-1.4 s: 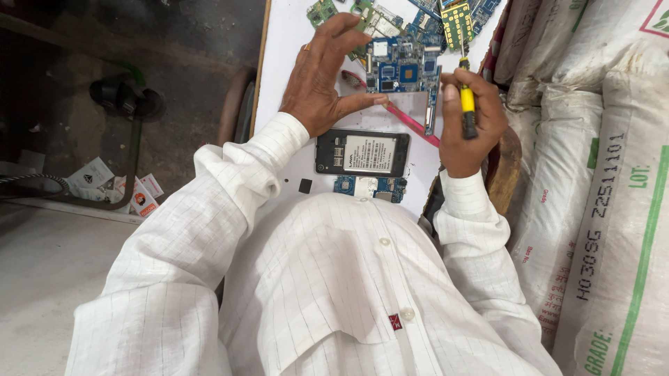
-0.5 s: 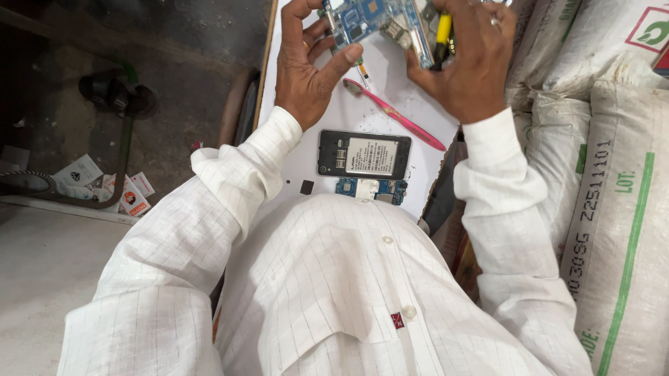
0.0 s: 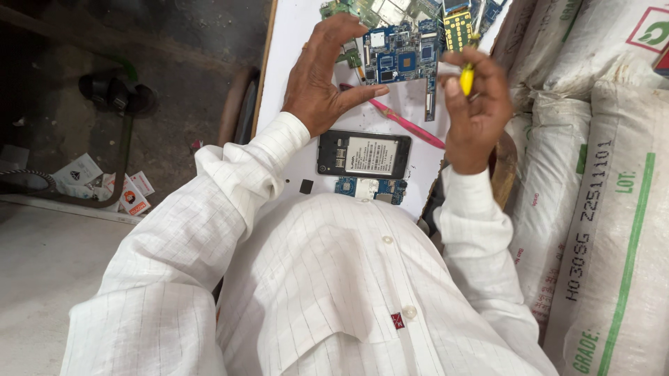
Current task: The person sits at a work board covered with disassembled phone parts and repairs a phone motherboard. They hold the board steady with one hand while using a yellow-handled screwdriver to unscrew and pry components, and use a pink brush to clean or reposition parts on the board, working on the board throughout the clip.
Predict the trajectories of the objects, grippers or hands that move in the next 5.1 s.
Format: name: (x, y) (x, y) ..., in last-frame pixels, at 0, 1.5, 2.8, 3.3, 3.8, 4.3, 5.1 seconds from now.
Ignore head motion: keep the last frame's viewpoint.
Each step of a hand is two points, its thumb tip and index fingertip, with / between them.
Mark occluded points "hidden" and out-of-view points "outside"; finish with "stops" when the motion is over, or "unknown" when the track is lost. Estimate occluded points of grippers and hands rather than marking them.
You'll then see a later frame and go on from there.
blue phone motherboard: (401, 55) (395, 65) (398, 69) (398, 64) (399, 64) (399, 66) (400, 72)
yellow-handled screwdriver: (467, 77) (491, 107) (467, 107) (477, 100) (472, 106) (473, 102) (425, 115)
left hand: (389, 95)/(366, 26) (383, 98)/(367, 34) (384, 106)/(373, 38) (383, 104)/(369, 38) (387, 103)/(370, 37) (385, 104)/(371, 38) (382, 111)/(375, 45)
right hand: (447, 82)/(467, 49) (472, 103)/(477, 85) (453, 95)/(457, 85) (464, 88)/(468, 78) (460, 93)/(465, 80) (460, 90)/(463, 80) (407, 110)/(408, 94)

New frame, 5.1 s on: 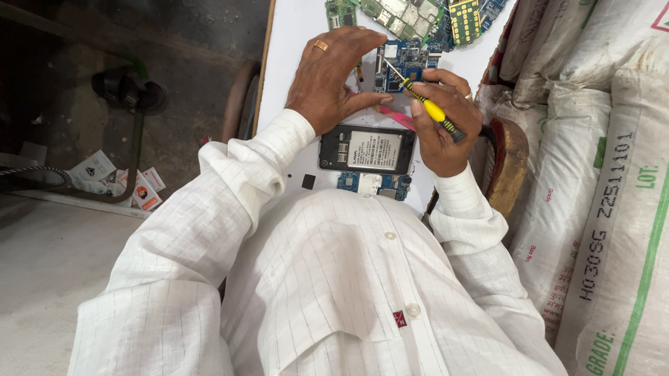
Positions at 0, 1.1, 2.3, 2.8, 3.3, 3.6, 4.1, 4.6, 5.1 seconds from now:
yellow-handled screwdriver: (432, 109) (458, 94) (462, 101) (465, 100) (463, 100) (463, 100) (458, 88) (462, 89) (506, 99)
right hand: (413, 103)/(414, 87) (441, 83)/(443, 76) (443, 89)/(443, 90) (447, 87)/(441, 91) (443, 89)/(439, 95) (443, 88)/(438, 94) (442, 83)/(441, 64) (446, 85)/(442, 68) (503, 82)/(496, 66)

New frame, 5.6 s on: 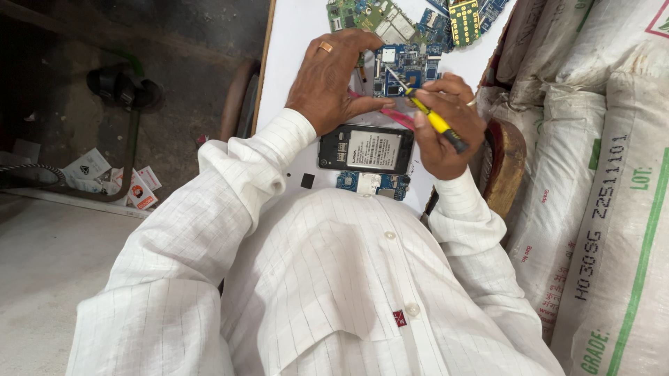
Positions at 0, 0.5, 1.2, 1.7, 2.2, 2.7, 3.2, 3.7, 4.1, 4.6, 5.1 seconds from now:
blue phone motherboard: (408, 69) (407, 71) (403, 63) (403, 56) (383, 22) (306, 0) (334, 6) (359, 12) (379, 16) (377, 18) (388, 41)
yellow-handled screwdriver: (435, 119) (430, 120) (477, 104) (475, 96) (427, 72) (446, 68) (494, 81) (440, 83) (442, 12) (432, 35) (490, 89)
green circuit board with silver shields: (386, 21) (386, 21) (386, 21) (386, 21) (398, 57) (404, 49) (457, 55) (405, 66) (404, 57) (402, 48) (391, 75)
left hand: (391, 108)/(375, 42) (391, 111)/(376, 45) (394, 104)/(374, 36) (390, 97)/(366, 29) (379, 65)/(343, 1) (318, 7)/outside (345, 5)/outside outside (377, 60)/outside (372, 61)/(332, 5) (384, 82)/(352, 17)
right hand: (422, 113)/(422, 93) (415, 111)/(413, 95) (466, 93)/(466, 80) (461, 86)/(463, 72) (397, 79)/(432, 40) (414, 84)/(445, 53) (450, 88)/(490, 64) (415, 93)/(437, 64) (419, 27)/outside (405, 64)/(429, 25) (475, 78)/(487, 70)

